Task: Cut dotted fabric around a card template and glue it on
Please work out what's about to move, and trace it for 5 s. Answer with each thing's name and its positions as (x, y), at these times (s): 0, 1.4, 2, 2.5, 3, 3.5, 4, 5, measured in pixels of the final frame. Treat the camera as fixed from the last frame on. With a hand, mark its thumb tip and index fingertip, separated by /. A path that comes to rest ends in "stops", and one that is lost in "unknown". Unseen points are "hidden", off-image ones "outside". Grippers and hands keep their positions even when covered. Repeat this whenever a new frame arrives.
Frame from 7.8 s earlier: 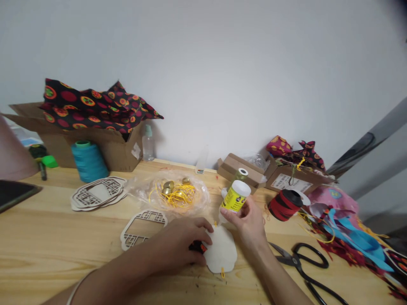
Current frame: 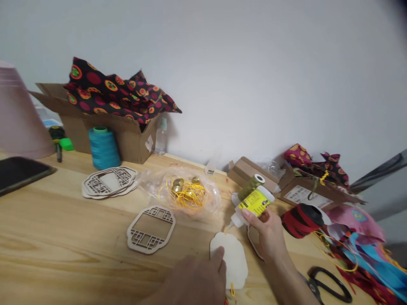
glue bottle with yellow label: (253, 205) (249, 210) (249, 211) (252, 211) (255, 209) (261, 207) (247, 212) (246, 211)
left hand: (213, 281)/(221, 262) (211, 284)/(223, 266) (212, 284)/(224, 265) (211, 284)/(223, 265) (212, 285)/(224, 266) (213, 283)/(224, 267) (211, 284)/(224, 265) (211, 290)/(224, 268)
right hand: (243, 208)/(245, 206) (233, 218)/(238, 212) (235, 219)/(239, 213) (235, 218)/(240, 213) (239, 216)/(244, 210) (254, 208)/(251, 207) (232, 220)/(235, 216) (231, 218)/(236, 211)

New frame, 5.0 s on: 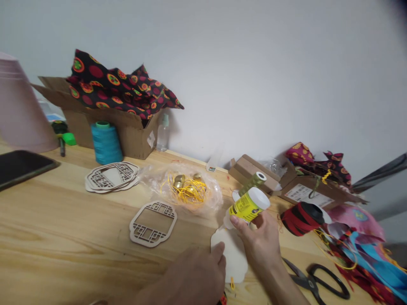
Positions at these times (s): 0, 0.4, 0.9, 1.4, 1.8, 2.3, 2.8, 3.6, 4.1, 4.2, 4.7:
glue bottle with yellow label: (247, 208) (249, 206) (250, 206) (264, 205) (259, 206) (256, 205) (261, 207) (262, 207) (262, 206) (262, 207) (291, 204)
small piece of dotted fabric: (223, 299) (222, 299) (222, 299) (222, 289) (218, 286) stops
left hand: (211, 283)/(224, 262) (213, 285)/(225, 261) (215, 286)/(224, 257) (208, 291)/(228, 259) (202, 289)/(227, 257) (205, 286)/(227, 256) (203, 285)/(227, 257) (200, 286)/(227, 255) (202, 288)/(226, 257) stops
right hand: (232, 214)/(237, 208) (233, 214)/(237, 208) (236, 213)/(241, 208) (254, 209)/(258, 205) (246, 212)/(248, 206) (244, 213)/(246, 206) (249, 212)/(251, 206) (250, 214)/(252, 206) (250, 215)/(254, 207) (250, 215)/(253, 207) (276, 211)/(274, 203)

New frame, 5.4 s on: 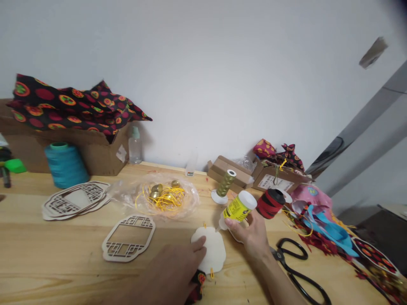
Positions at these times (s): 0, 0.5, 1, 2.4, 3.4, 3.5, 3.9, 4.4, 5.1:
glue bottle with yellow label: (238, 209) (240, 209) (240, 208) (220, 210) (217, 213) (216, 212) (216, 213) (219, 210) (260, 194)
small piece of dotted fabric: (197, 285) (197, 285) (196, 285) hidden hidden hidden hidden hidden (189, 253)
left hand: (186, 281)/(208, 252) (186, 281)/(208, 254) (183, 282)/(208, 251) (198, 269)/(200, 255) (196, 269)/(199, 252) (196, 269)/(198, 249) (195, 273)/(200, 256) (196, 266)/(198, 250) (195, 244)/(183, 258)
right hand: (227, 217)/(230, 212) (229, 218)/(232, 211) (230, 217)/(232, 211) (206, 219)/(212, 215) (203, 224)/(207, 221) (203, 224)/(206, 221) (202, 225)/(205, 221) (205, 220)/(209, 217) (249, 197)/(249, 189)

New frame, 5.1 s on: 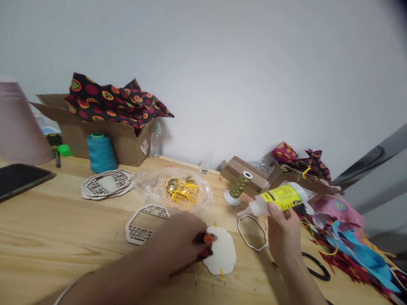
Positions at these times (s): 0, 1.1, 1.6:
glue bottle with yellow label: (280, 199) (262, 215) (267, 211)
white card template with yellow loops: (219, 251) hidden (220, 237)
right hand: (268, 201)/(267, 193) (251, 222)/(252, 215) (254, 216)/(258, 211)

